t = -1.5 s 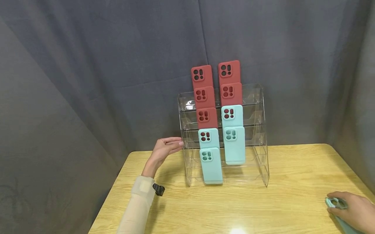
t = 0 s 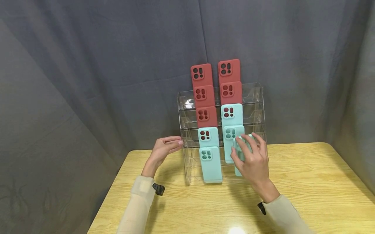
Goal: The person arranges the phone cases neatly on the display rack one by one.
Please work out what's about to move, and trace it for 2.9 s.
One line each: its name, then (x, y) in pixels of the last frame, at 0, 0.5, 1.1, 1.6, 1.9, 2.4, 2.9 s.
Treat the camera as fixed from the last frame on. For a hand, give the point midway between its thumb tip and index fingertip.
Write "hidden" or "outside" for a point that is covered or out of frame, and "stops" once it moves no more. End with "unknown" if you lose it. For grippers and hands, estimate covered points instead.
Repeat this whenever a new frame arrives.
mint green phone case: (244, 155) (235, 158) (235, 163) stops
left hand: (183, 139) (183, 139) (182, 139) (183, 139) (183, 139) (181, 138) (176, 133)
right hand: (233, 141) (224, 144) (225, 148) (223, 148) (224, 148) (234, 143) (264, 132)

